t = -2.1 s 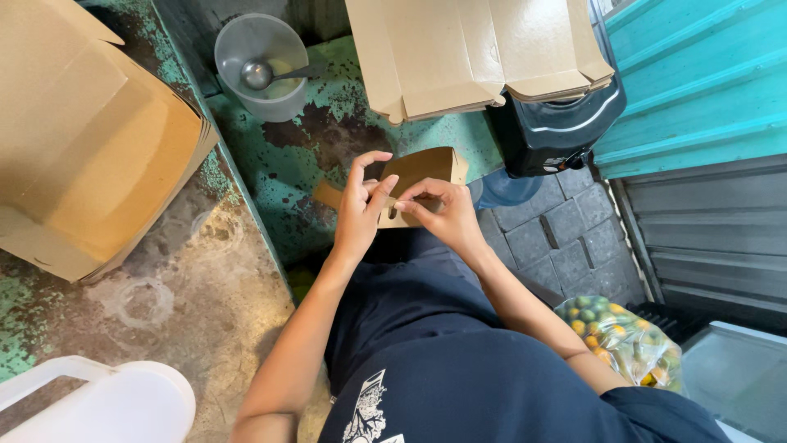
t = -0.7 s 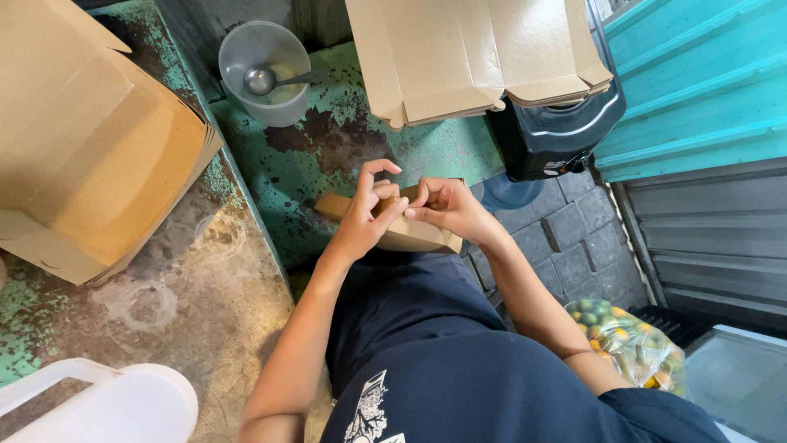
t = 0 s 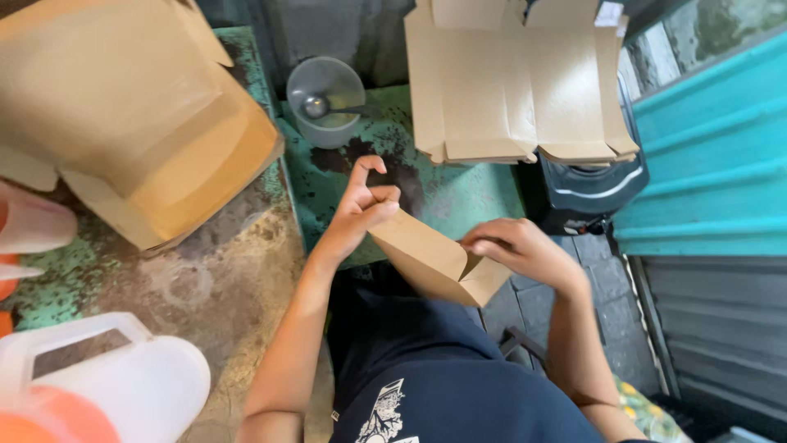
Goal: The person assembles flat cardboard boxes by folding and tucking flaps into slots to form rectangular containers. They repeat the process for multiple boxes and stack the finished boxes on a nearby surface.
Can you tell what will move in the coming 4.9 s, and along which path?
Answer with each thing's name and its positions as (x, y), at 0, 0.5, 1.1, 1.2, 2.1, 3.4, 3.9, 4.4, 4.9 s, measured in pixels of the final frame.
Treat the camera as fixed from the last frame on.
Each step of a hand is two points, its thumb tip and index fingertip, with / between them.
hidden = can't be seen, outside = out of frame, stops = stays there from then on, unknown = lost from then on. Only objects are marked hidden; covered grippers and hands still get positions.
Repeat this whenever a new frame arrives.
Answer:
brown cardboard food box: (437, 258) (436, 215) (461, 196) (462, 200) (400, 122) (168, 102) (171, 121) (166, 124) (167, 130)
left hand: (396, 207)/(385, 173) (394, 229)/(371, 133) (429, 230)/(361, 116) (440, 233)/(369, 115) (369, 177)/(330, 153) (88, 205)/(89, 162) (113, 205)/(74, 174) (119, 212)/(76, 179) (121, 215)/(77, 182)
right hand: (472, 250)/(464, 244) (530, 224)/(522, 164) (570, 173)/(554, 112) (563, 164)/(542, 111) (425, 147)/(453, 144) (244, 194)/(213, 200) (238, 192)/(209, 208) (257, 181)/(240, 159) (270, 160)/(262, 152)

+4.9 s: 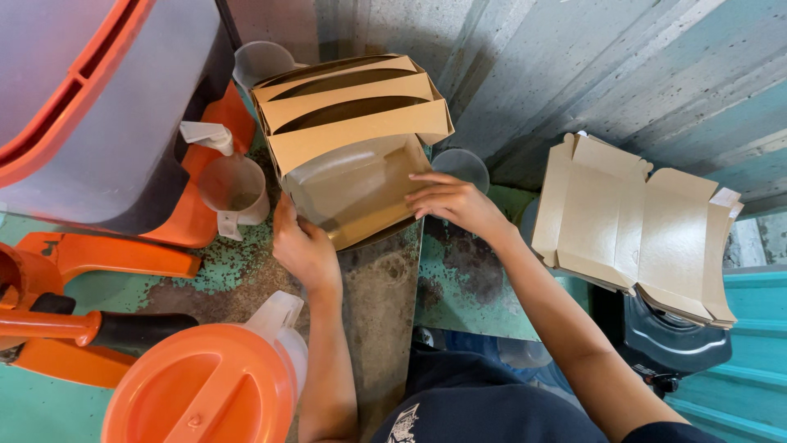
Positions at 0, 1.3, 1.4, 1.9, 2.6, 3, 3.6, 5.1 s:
brown cardboard food box: (359, 175) (355, 178) (356, 178) (339, 198) (335, 194) (335, 193) (334, 194) (329, 190)
left hand: (297, 222)/(285, 189) (300, 220)/(288, 194) (302, 216)/(287, 192) (422, 232)/(405, 222) (410, 232)/(402, 224) stops
right hand: (419, 220)/(414, 212) (409, 172)/(416, 144) (410, 171)/(419, 146) (422, 206)/(417, 181) (417, 216)/(416, 212) (421, 227)/(416, 223) (425, 230)/(416, 228) (425, 213)/(415, 217)

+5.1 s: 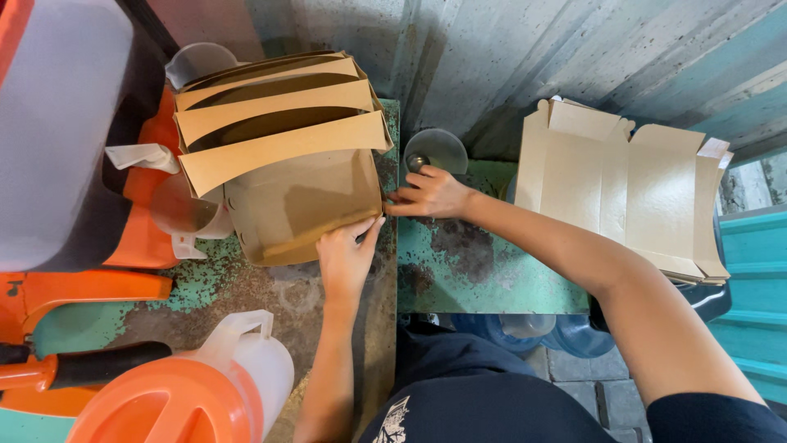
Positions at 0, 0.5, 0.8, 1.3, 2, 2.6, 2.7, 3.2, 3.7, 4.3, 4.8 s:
brown cardboard food box: (295, 190) (291, 189) (291, 198) (291, 197) (296, 195) (302, 194) (302, 193) (318, 185) (333, 186) (320, 165) (315, 150)
stack of nested cardboard boxes: (273, 98) (276, 98) (281, 107) (281, 107) (281, 107) (282, 106) (282, 105) (288, 109) (298, 110) (298, 147) (300, 146)
left hand: (381, 220)/(372, 215) (382, 218)/(365, 212) (375, 233)/(363, 231) (374, 230)/(365, 221) (384, 233)/(372, 229) (390, 231)/(372, 210) (384, 225)/(372, 208) (349, 230)/(345, 218) (294, 248)/(278, 221) (282, 245)/(267, 216) (273, 244)/(267, 212)
right hand: (400, 201)/(390, 206) (402, 219)/(387, 213) (396, 232)/(378, 223) (406, 222)/(386, 210) (398, 213)/(388, 204) (370, 192)/(373, 153) (370, 187)/(371, 150) (386, 169)/(372, 153) (394, 160)/(391, 148) (395, 142)/(403, 143) (395, 141)/(405, 137)

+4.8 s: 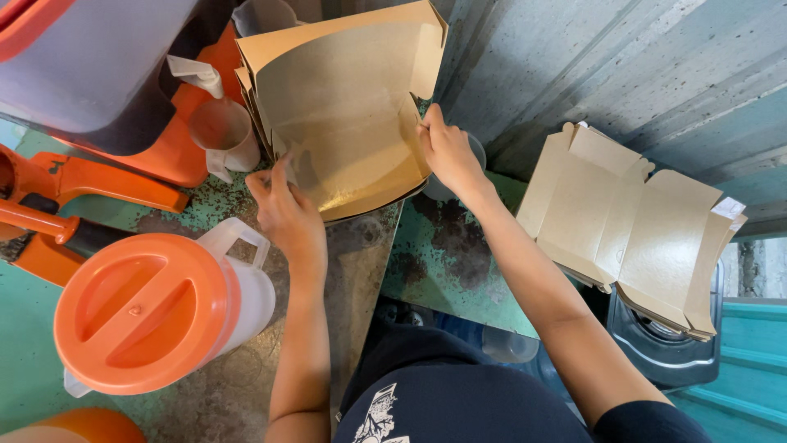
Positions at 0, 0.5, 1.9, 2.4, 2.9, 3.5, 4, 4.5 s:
brown cardboard food box: (344, 113) (345, 121) (344, 138) (341, 128) (330, 128) (345, 145) (349, 139) (351, 138)
stack of nested cardboard boxes: (332, 105) (335, 112) (342, 63) stops
left hand: (285, 188)/(287, 156) (292, 198)/(286, 156) (279, 189)/(273, 151) (275, 192)/(265, 142) (266, 176)/(252, 135) (274, 184)/(266, 144) (271, 173)/(271, 144) (316, 186)/(299, 166)
right hand: (420, 127)/(431, 125) (423, 135)/(431, 134) (414, 202)/(413, 139) (411, 211)/(409, 152) (410, 190)/(413, 138) (419, 200)/(409, 166) (421, 193)/(412, 167) (415, 187)/(410, 167)

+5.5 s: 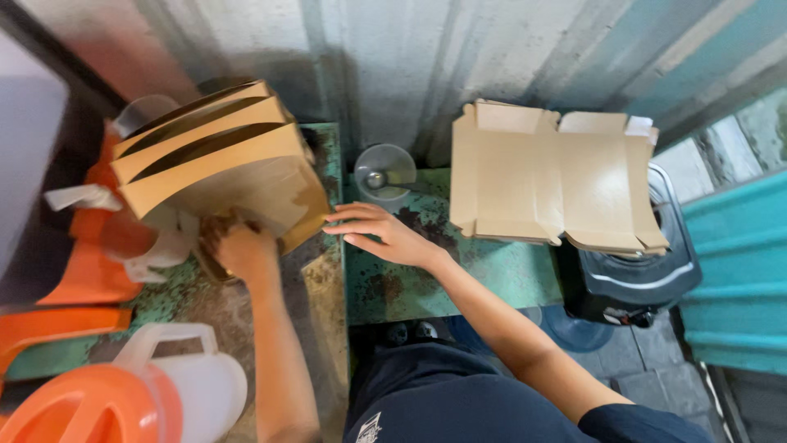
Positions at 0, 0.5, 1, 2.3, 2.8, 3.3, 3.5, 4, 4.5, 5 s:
stack of nested cardboard boxes: (197, 129) (248, 115) stops
brown cardboard box blank: (556, 178) (556, 178) (546, 177) (580, 169) (552, 188) (481, 255) (475, 264) (453, 295) (435, 298) (433, 285)
left hand: (251, 218)/(235, 207) (441, 201)/(426, 179) (464, 210)/(442, 187) (461, 172)/(479, 176) (430, 235)/(442, 216) (403, 216)/(407, 206) (418, 236)/(424, 228) (425, 250)/(429, 241) (423, 245)/(395, 233) (425, 251)/(430, 251)
right hand: (347, 238)/(328, 229) (615, 224)/(648, 212) (624, 232)/(662, 219) (677, 222)/(632, 203) (649, 282)/(635, 260) (523, 372)/(519, 364) (512, 298)/(507, 275) (486, 244)/(457, 260) (450, 253)/(440, 257) (445, 246)/(446, 251)

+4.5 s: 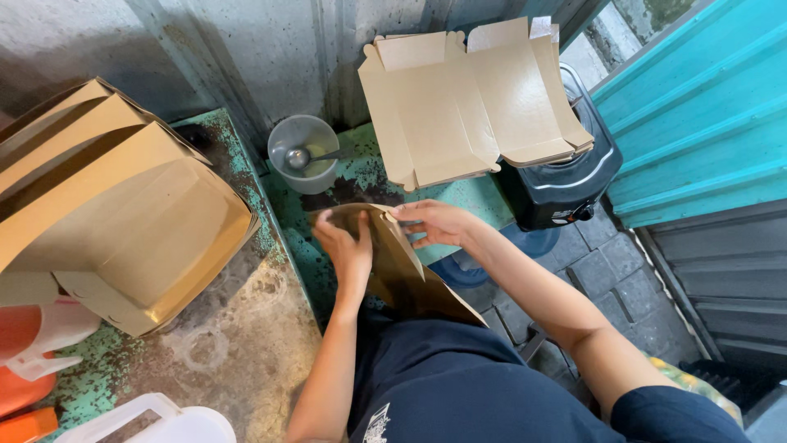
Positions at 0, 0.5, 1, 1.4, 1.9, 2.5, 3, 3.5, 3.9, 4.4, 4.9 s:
brown cardboard box blank: (396, 261) (389, 250) (391, 252) (394, 248) (393, 242) (394, 244) (395, 246) (393, 246) stops
left hand: (366, 212)/(333, 208) (370, 217)/(375, 215) (376, 229)/(377, 222) (380, 227)/(383, 220) (383, 224)/(382, 221) (381, 223)/(380, 226) (381, 223)/(377, 227) (357, 214)/(354, 221) (372, 225)/(369, 218) (388, 242)/(393, 234) (395, 244)/(396, 233)
right hand: (395, 211)/(388, 217) (388, 206)/(391, 210) (388, 211)/(394, 209) (395, 207)/(402, 203) (395, 204)/(400, 202) (395, 209)/(399, 210) (396, 202)/(399, 200) (407, 226)/(397, 223) (413, 249)/(411, 240) (410, 223)/(416, 219) (408, 227)/(411, 221)

